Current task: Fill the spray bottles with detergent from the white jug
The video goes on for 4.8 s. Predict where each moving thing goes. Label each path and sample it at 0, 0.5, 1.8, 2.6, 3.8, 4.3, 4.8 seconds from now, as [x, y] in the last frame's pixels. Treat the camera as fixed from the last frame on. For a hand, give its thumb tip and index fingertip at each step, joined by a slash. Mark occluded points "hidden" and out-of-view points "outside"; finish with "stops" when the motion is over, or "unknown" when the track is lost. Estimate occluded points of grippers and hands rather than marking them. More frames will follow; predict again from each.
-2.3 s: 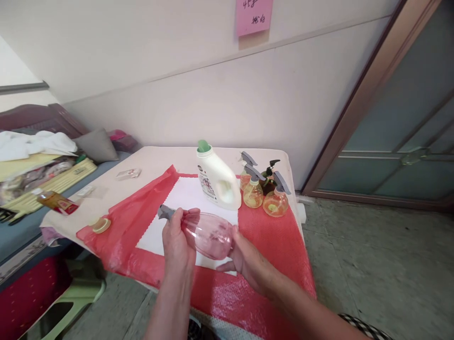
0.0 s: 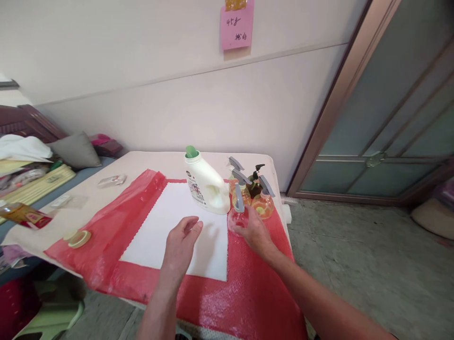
left hand: [204, 224]/[200, 220] [199, 228]/[198, 227] outside outside outside outside/[253, 338] outside/[258, 326]
right hand: [234, 223]/[240, 206] [243, 230]/[249, 204] outside outside outside outside/[276, 339] outside/[267, 332]

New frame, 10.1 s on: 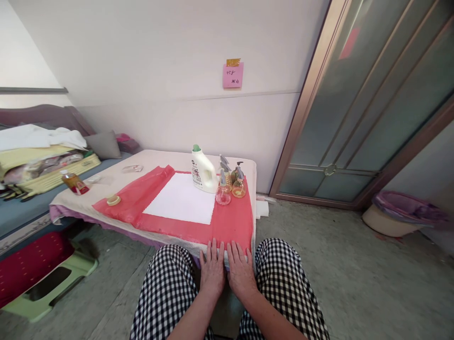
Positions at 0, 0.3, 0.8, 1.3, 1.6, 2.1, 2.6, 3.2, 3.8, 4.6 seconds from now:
left hand: [217, 261]/[223, 244] [217, 261]/[223, 244] [217, 261]/[224, 244] [219, 262]/[227, 244] [220, 261]/[227, 245] [219, 261]/[227, 245] [219, 262]/[227, 245] [195, 237]/[198, 240] [201, 258]/[195, 251] [194, 243]/[193, 252]

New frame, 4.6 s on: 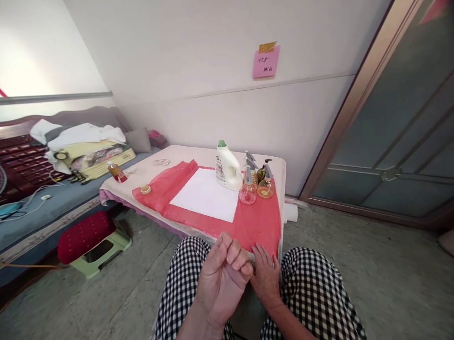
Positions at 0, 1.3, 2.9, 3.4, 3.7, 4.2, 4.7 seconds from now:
left hand: [225, 243]/[223, 251] [198, 237]/[229, 218] [264, 262]/[265, 244] [263, 264]/[264, 243] [261, 266]/[262, 245] [256, 267]/[258, 248] [250, 270]/[256, 253]
right hand: [252, 265]/[251, 248] [252, 265]/[249, 247] [262, 264]/[264, 246] [264, 270]/[265, 248] stops

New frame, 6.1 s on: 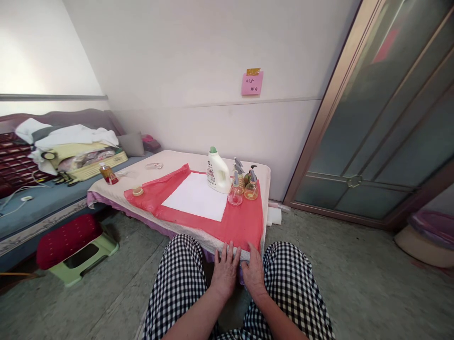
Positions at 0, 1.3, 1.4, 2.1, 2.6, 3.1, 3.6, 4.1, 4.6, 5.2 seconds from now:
left hand: [233, 264]/[240, 248] [240, 274]/[239, 248] [238, 273]/[240, 248] [237, 272]/[241, 250] [229, 226]/[232, 223] [220, 235]/[224, 229] [201, 234]/[223, 228] [199, 233]/[222, 224] [200, 229]/[220, 221] [198, 229]/[216, 222]
right hand: [246, 262]/[247, 244] [248, 270]/[241, 250] [248, 271]/[241, 250] [246, 266]/[241, 251] [249, 263]/[241, 249] [248, 263]/[242, 249] [246, 264]/[241, 250] stops

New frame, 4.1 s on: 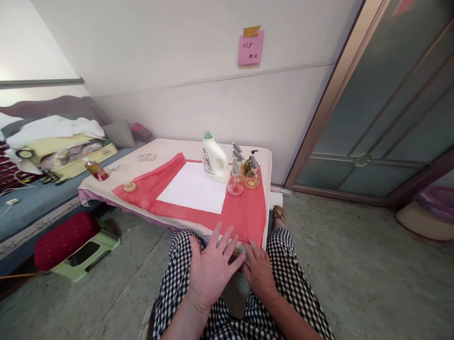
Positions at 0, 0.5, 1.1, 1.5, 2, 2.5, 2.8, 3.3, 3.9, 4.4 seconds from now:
left hand: [194, 236]/[220, 223] [196, 232]/[219, 220] [194, 232]/[214, 221] [193, 231]/[211, 220] [215, 236]/[221, 233] [220, 207]/[222, 209] [223, 179]/[224, 182] [227, 182]/[225, 176] [236, 186]/[235, 178] [236, 183]/[233, 178]
right hand: [248, 259]/[244, 245] [247, 259]/[243, 244] [247, 260]/[243, 245] [248, 262]/[242, 245] [250, 257]/[245, 241] [251, 214]/[248, 201] [243, 192]/[242, 180] [232, 183]/[238, 174] [239, 183]/[246, 176] [241, 182]/[247, 175]

